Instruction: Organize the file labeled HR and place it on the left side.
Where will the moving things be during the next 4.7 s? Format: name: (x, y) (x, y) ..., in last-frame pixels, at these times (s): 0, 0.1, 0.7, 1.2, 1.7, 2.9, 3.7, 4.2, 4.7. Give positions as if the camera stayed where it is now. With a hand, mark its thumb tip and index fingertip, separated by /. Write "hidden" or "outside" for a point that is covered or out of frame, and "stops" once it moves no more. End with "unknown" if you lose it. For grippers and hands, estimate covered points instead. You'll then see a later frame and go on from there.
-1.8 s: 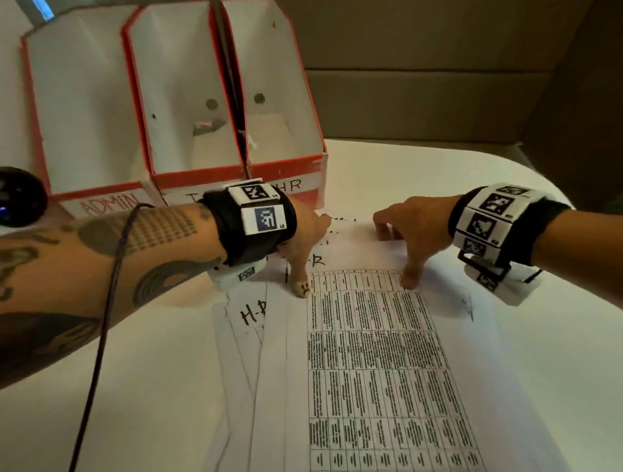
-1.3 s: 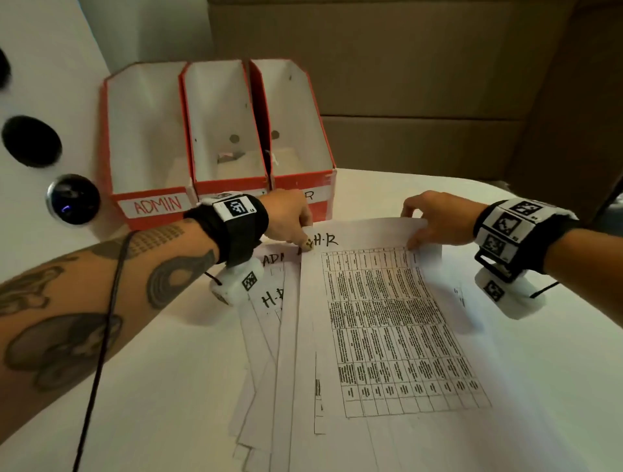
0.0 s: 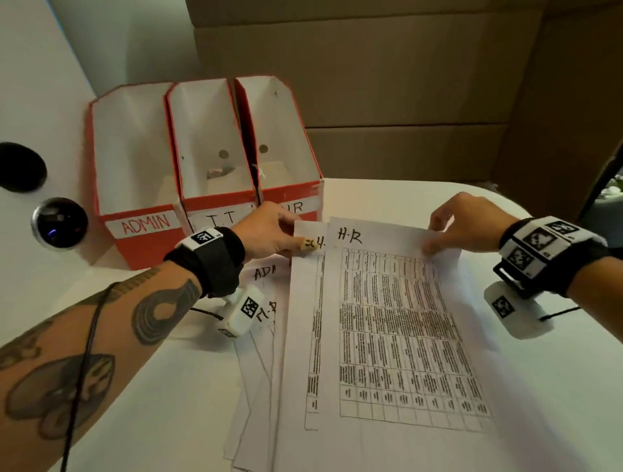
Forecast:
stack of HR sheets: (394, 331) (398, 326) (364, 301) (383, 313) (365, 319) (354, 331) (294, 158) (300, 176) (108, 306)
left hand: (311, 248)/(315, 236) (304, 250)/(312, 238) (284, 249)/(284, 232) (264, 259)/(263, 224) (273, 249)/(272, 252) (247, 238)/(255, 223) (243, 110)/(208, 125) (272, 197)/(255, 188) (54, 266)/(45, 240)
right hand: (421, 248)/(430, 242) (434, 243)/(433, 235) (377, 237)/(383, 218) (396, 232)/(398, 226) (393, 232)/(392, 222) (351, 237)/(356, 234) (375, 120)/(374, 84) (370, 182)/(364, 147) (212, 288)/(199, 249)

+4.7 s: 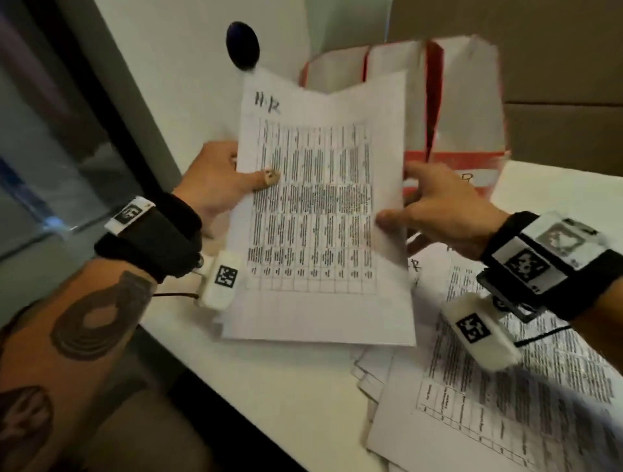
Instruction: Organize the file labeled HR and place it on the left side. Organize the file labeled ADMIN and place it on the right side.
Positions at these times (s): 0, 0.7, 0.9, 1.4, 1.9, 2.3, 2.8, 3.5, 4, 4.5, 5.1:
stack of HR sheets: (316, 204) (269, 279) (280, 244) (231, 119) (249, 177) (258, 262) (295, 285) (295, 285) (295, 285) hidden hidden
single HR sheet: (506, 384) (506, 384) (506, 384) (506, 384) (506, 384) (506, 384) (519, 350) (578, 378) (423, 282) (264, 278) (297, 231)
left hand: (280, 174)/(278, 156) (247, 245)/(244, 242) (243, 212)/(247, 202) (166, 85)/(155, 78) (215, 158)/(199, 151) (241, 259)/(224, 249) (350, 231)/(329, 205) (449, 290)/(460, 232) (394, 208)/(399, 199) (258, 231)/(251, 231) (410, 224)/(385, 198)
right hand: (379, 222)/(376, 187) (403, 246)/(405, 236) (346, 228)/(362, 212) (304, 89)/(312, 69) (329, 170)/(329, 151) (479, 297)/(485, 253) (489, 261)/(498, 246) (514, 274)/(510, 259) (482, 189)/(491, 186) (501, 285)/(502, 244) (493, 281)/(489, 256)

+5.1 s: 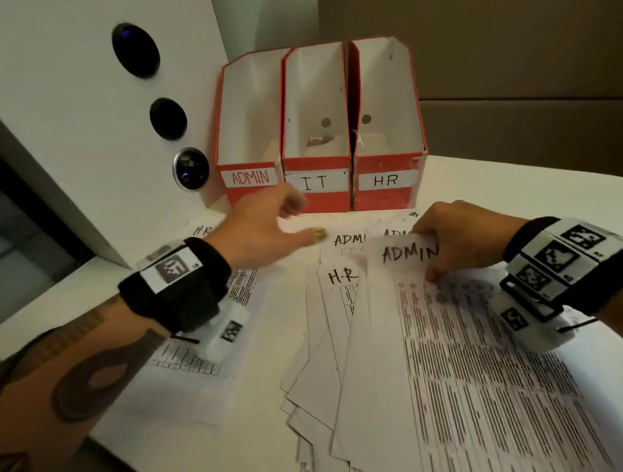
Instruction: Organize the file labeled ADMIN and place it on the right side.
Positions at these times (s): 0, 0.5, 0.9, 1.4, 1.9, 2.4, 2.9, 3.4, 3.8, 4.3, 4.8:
stack of ADMIN sheets: (472, 360) (494, 362) (494, 362) (510, 331) (522, 338) (501, 331) (477, 323) (469, 323) (464, 316) stops
left hand: (330, 236)/(308, 209) (394, 247)/(377, 228) (375, 229)/(381, 228) (367, 243)/(374, 225) (378, 263)/(374, 221) (373, 210)/(380, 208) (368, 213)/(372, 191) (339, 213)/(353, 211) (344, 201)/(366, 203) (347, 211)/(354, 198) (338, 211)/(337, 205)
right hand: (420, 282)/(415, 256) (438, 278)/(435, 245) (435, 278)/(434, 249) (473, 239)/(466, 209) (478, 249)/(484, 237) (457, 237)/(452, 215) (446, 232)/(456, 203) (456, 235)/(462, 223) (459, 229)/(463, 217) (455, 232)/(460, 218) (455, 222)/(458, 204)

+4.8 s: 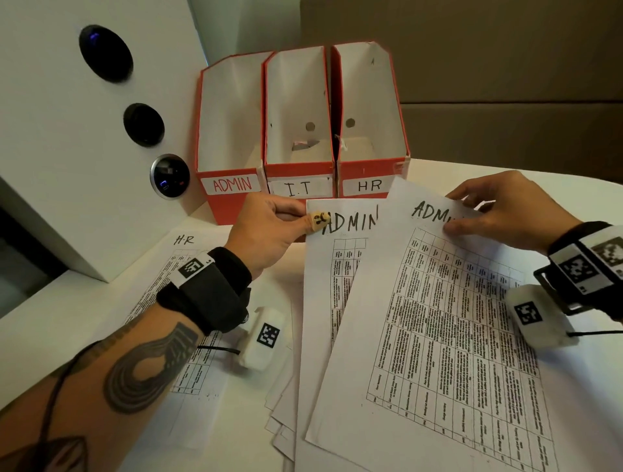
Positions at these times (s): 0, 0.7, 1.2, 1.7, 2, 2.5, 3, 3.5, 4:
stack of ADMIN sheets: (448, 331) (434, 348) (437, 360) (435, 360) (436, 360) (443, 350) (452, 349) (453, 345) (436, 341)
left hand: (322, 219)/(321, 212) (325, 230)/(336, 218) (332, 234)/(343, 220) (332, 234)/(343, 219) (332, 238)/(340, 218) (322, 242)/(329, 229) (335, 244)/(341, 221) (336, 249)/(339, 214) (341, 231)/(355, 209)
right hand: (439, 227)/(442, 209) (418, 243)/(431, 233) (408, 248)/(420, 237) (402, 251)/(414, 240) (405, 250)/(415, 239) (437, 269)/(452, 259) (392, 251)/(401, 240) (396, 246)/(395, 232) (412, 231)/(403, 211)

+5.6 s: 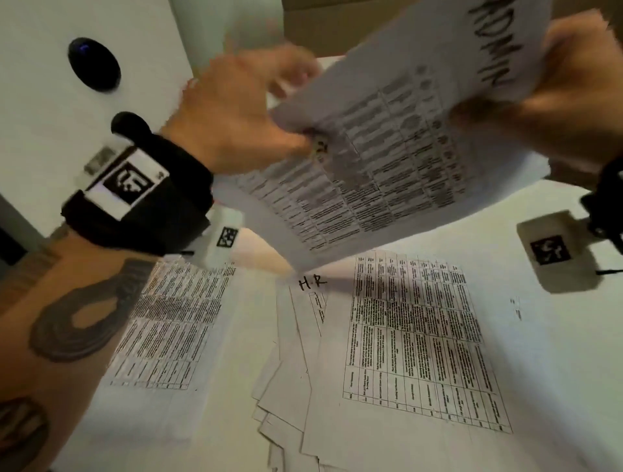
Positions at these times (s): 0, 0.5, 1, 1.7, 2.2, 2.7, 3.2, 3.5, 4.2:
stack of ADMIN sheets: (385, 156) (469, 154) (561, 173) hidden hidden (587, 229) stops
single ADMIN sheet: (419, 326) (419, 326) (397, 348) (349, 363) (346, 344) (346, 344) (346, 344) (358, 339) (462, 354)
loose pile of mixed papers: (297, 365) (297, 365) (306, 369) (427, 376) (282, 373) stops
left hand: (328, 136)/(313, 103) (426, 175)/(408, 177) (440, 357)/(475, 281) (376, 372)/(419, 287) (374, 372)/(418, 287) (378, 338)/(406, 255) (286, 277)/(278, 236) (304, 259)/(299, 241) (307, 288)/(307, 241)
right hand: (454, 111)/(455, 75) (486, 147)/(493, 120) (573, 173)/(590, 160) unknown

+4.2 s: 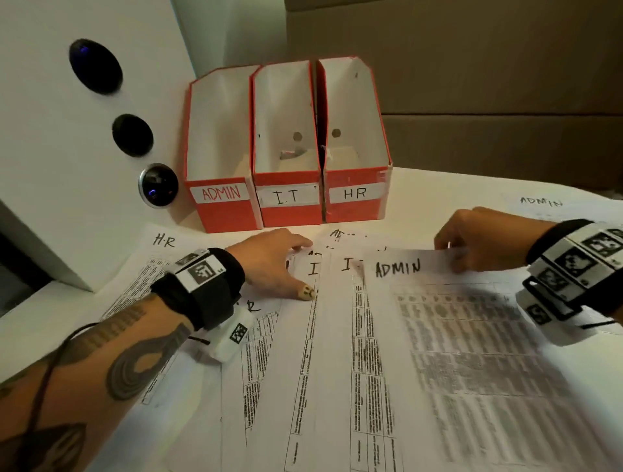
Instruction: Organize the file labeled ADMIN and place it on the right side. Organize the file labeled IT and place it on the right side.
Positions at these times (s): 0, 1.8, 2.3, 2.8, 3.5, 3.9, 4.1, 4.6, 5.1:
single ADMIN sheet: (477, 370) hidden hidden (586, 234) stops
bunch of IT sheets: (368, 365) (368, 365) (368, 365) (368, 365) (433, 355) (419, 351) (422, 337) (465, 372) (502, 378)

